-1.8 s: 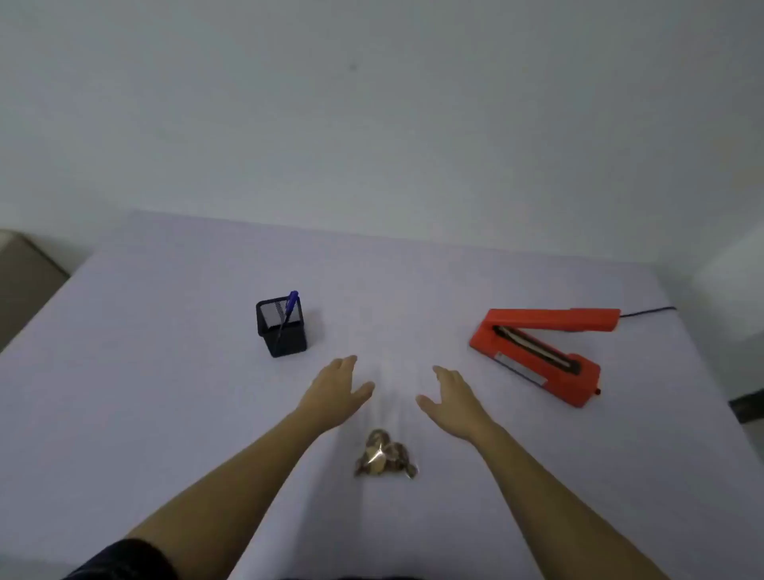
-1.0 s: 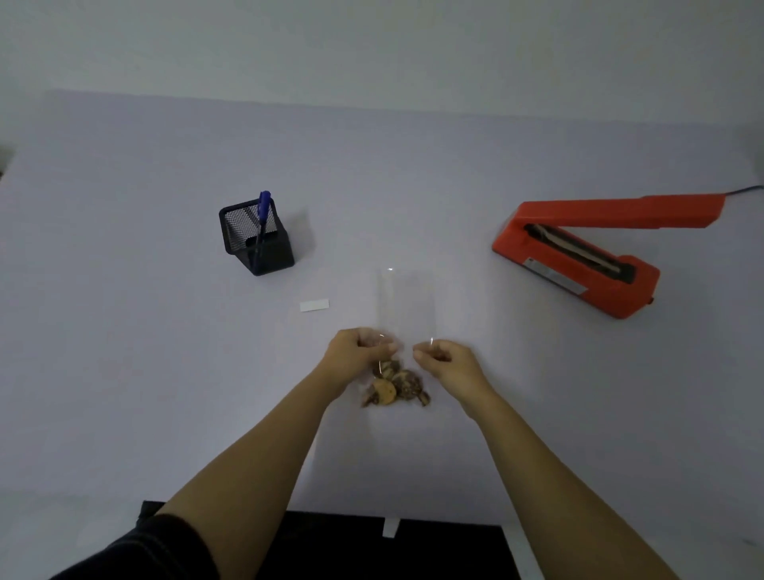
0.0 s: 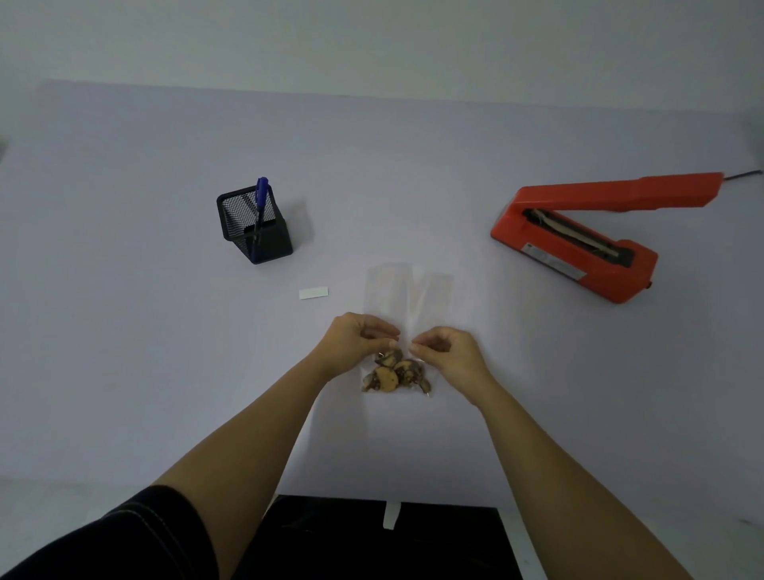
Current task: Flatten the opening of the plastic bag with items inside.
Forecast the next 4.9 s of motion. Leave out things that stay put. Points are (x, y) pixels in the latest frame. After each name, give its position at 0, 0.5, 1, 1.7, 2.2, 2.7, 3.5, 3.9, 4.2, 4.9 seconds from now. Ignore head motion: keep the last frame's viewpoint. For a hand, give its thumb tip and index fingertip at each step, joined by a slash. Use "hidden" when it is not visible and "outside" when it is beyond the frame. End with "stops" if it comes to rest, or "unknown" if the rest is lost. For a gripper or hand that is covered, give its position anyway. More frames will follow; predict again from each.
left hand: (396, 343)/(398, 333) (395, 341)/(398, 334) (392, 332)/(393, 325) (387, 333)/(379, 315) (387, 328)/(382, 332) (382, 329)/(393, 295) (383, 331)/(398, 317) (390, 337)/(398, 278) (390, 334)/(388, 277) (390, 337)/(396, 277)
right hand: (409, 348)/(412, 344) (412, 345)/(412, 337) (414, 336)/(414, 327) (424, 338)/(427, 311) (415, 334)/(414, 335) (412, 334)/(411, 302) (413, 333)/(405, 319) (413, 335)/(411, 282) (411, 336)/(422, 275) (410, 335)/(417, 277)

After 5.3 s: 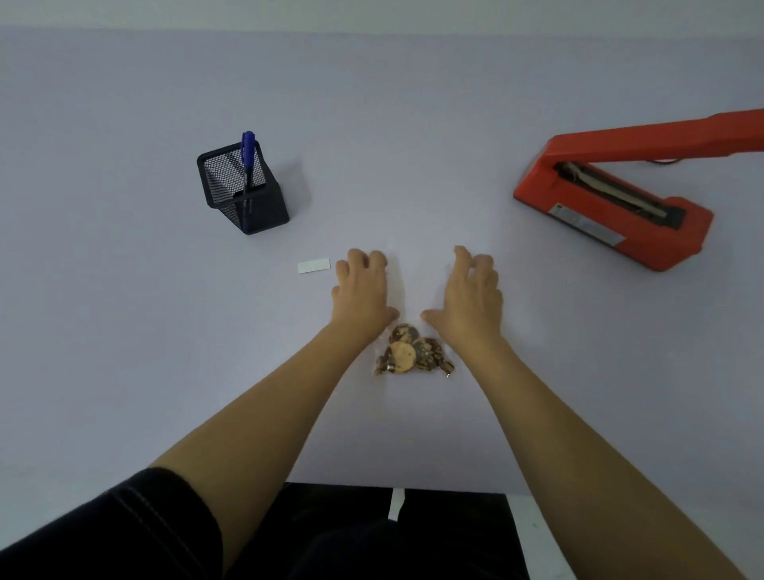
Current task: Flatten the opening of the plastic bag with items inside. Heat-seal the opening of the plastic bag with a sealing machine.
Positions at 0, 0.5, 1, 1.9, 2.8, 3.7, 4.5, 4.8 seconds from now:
clear plastic bag of dried brown pieces: (414, 311) (416, 313) (446, 304) (630, 288) (589, 258) (584, 255) (578, 257) (578, 256)
red heat sealer: (616, 199) (616, 199) (616, 199) (616, 199) (635, 188) (597, 202) (587, 205) (586, 205)
left hand: (394, 310)/(376, 263) (396, 309)/(380, 282) (426, 308)/(440, 298) (584, 269)/(601, 288) (574, 216)/(571, 241) (566, 212)/(569, 236) (565, 212)/(564, 235) (564, 211)/(563, 235)
right hand: (426, 311)/(463, 247) (425, 313)/(470, 270) (463, 314)/(466, 289) (656, 296)/(635, 296) outside/(758, 76) (716, 197)/(700, 167) (695, 206)/(684, 176) (689, 207)/(681, 178)

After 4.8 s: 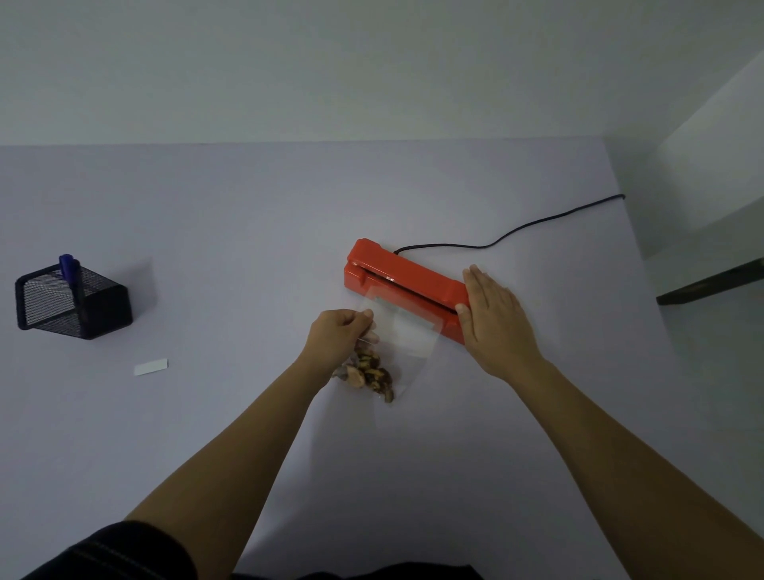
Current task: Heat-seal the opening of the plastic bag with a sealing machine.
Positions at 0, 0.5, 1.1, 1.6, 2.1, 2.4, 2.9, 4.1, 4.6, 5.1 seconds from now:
left hand: (368, 307)/(374, 327) (368, 309)/(375, 328) (370, 308)/(375, 328) (370, 311)/(375, 330) (370, 309)/(375, 328) (369, 310)/(375, 327) (369, 310)/(375, 327) (372, 309)/(383, 273) stops
right hand: (462, 303)/(470, 271) (462, 302)/(471, 272) (464, 302)/(471, 272) (464, 302)/(471, 272) (465, 303)/(470, 272) (464, 303)/(469, 272) (459, 300)/(474, 256) (433, 316)/(415, 340) (432, 304)/(422, 325) (436, 306)/(425, 322)

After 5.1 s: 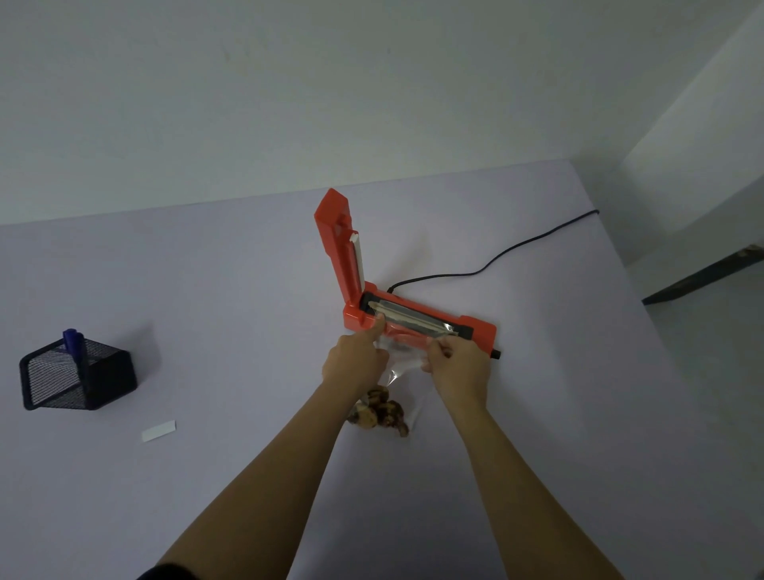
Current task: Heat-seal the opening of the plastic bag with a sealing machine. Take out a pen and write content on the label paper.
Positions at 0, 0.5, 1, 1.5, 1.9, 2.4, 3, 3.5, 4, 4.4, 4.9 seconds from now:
clear plastic bag of dried brown pieces: (396, 377) (395, 377) (394, 374) (390, 372) (385, 368) (380, 365) (355, 398) (314, 467) (312, 465) (287, 493) (287, 493)
left hand: (379, 347)/(383, 311) (378, 347)/(384, 315) (378, 347)/(384, 321) (375, 348)/(382, 316) (373, 349)/(380, 312) (370, 344)/(372, 307) (333, 387)/(335, 386) (277, 444)/(277, 455) (279, 435)/(271, 441) (139, 420)/(144, 412) (13, 380)/(35, 393)
right hand: (435, 339)/(426, 355) (439, 337)/(432, 351) (437, 340)/(431, 345) (418, 316)/(424, 324) (410, 307)/(407, 316) (387, 315)/(386, 308) (386, 342)/(382, 343) (340, 426)/(341, 428) (340, 427)/(351, 410) (280, 385)/(288, 366) (71, 337)/(88, 311)

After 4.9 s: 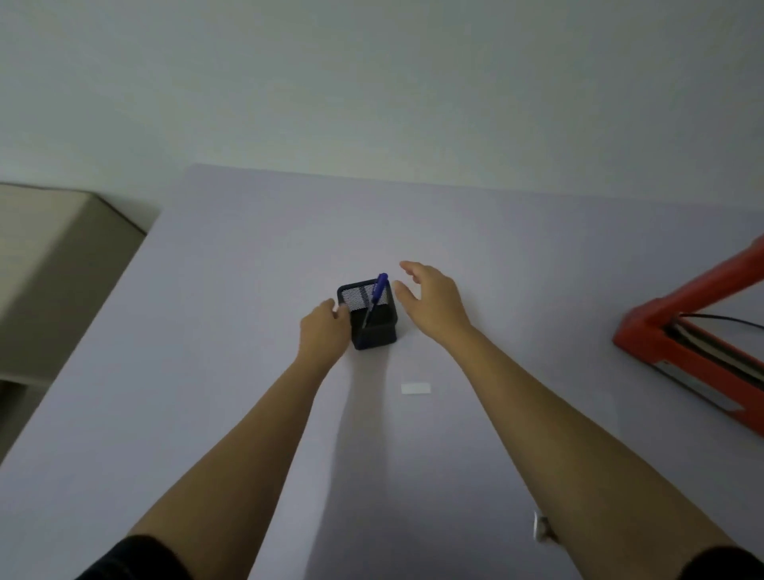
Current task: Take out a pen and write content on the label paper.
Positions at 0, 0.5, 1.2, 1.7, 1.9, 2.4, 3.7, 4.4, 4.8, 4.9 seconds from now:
blue marker pen: (375, 298) (378, 275) (554, 275) (558, 272) (536, 281) (521, 261) (460, 392) (458, 398) (451, 391) (450, 387)
small blue pen cap: hidden hidden hidden hidden hidden (346, 409) (306, 399) stops
left hand: (336, 305)/(342, 320) (340, 300)/(342, 304) (492, 316)/(490, 315) (507, 334)/(506, 363) (485, 346)/(507, 389) (342, 419)/(349, 414) (404, 398)/(402, 380) (396, 392)/(397, 392) (389, 393)/(390, 383) (395, 400)/(394, 388)
right hand: (394, 282)/(400, 262) (386, 252)/(388, 243) (545, 224)/(533, 254) (542, 243)/(532, 291) (512, 251)/(507, 301) (484, 235)/(478, 290) (427, 361)/(426, 389) (426, 363)/(422, 389) stops

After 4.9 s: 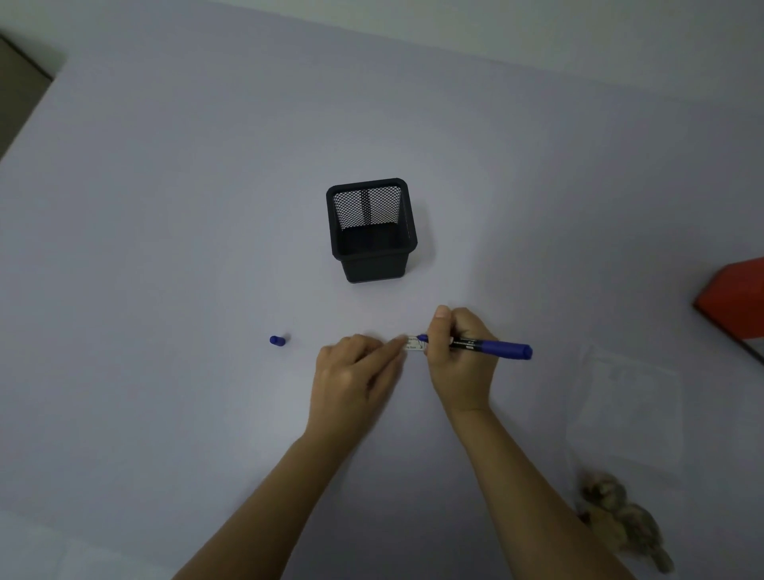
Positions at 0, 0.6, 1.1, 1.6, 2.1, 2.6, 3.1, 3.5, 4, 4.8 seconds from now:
blue marker pen: (474, 344) (471, 344) (467, 344) (465, 350) (479, 363) (477, 347) (474, 347) (471, 347) (478, 347) (477, 341)
right hand: (441, 308)/(436, 341) (441, 312)/(436, 340) (438, 313)/(437, 341) (436, 310)/(436, 342) (433, 314)/(440, 347) (435, 316)/(438, 345) (429, 318)/(433, 344) stops

